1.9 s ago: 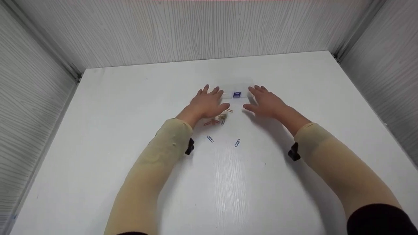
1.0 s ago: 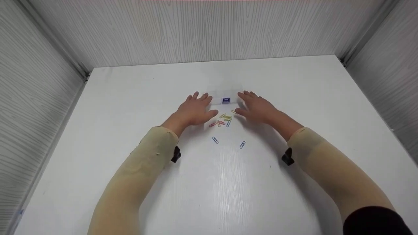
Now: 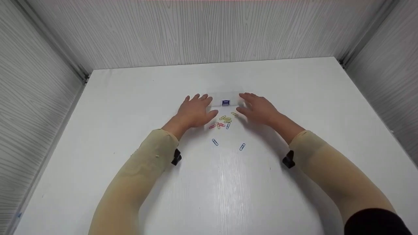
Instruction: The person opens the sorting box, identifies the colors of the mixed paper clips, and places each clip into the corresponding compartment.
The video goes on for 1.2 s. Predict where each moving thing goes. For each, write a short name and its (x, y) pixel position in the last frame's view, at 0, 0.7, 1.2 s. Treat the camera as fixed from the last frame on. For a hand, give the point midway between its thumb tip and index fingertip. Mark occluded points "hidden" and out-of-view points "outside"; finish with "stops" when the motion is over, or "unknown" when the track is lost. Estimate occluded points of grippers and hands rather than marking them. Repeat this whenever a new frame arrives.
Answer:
left hand: (212, 101) (222, 95) (221, 99)
right hand: (236, 98) (237, 89) (235, 90)

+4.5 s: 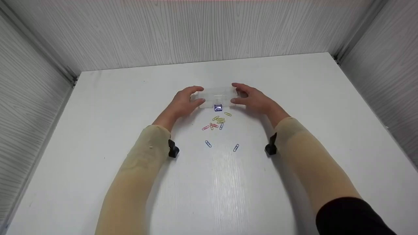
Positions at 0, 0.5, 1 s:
left hand: (202, 91) (199, 84) (197, 79)

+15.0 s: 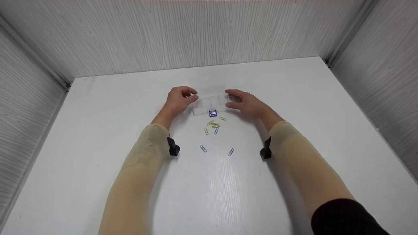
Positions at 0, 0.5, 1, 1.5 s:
left hand: (194, 93) (193, 96) (198, 118) (203, 125)

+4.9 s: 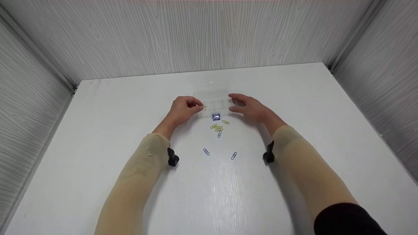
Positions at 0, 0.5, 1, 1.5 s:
left hand: (200, 104) (200, 104) (206, 114) (211, 121)

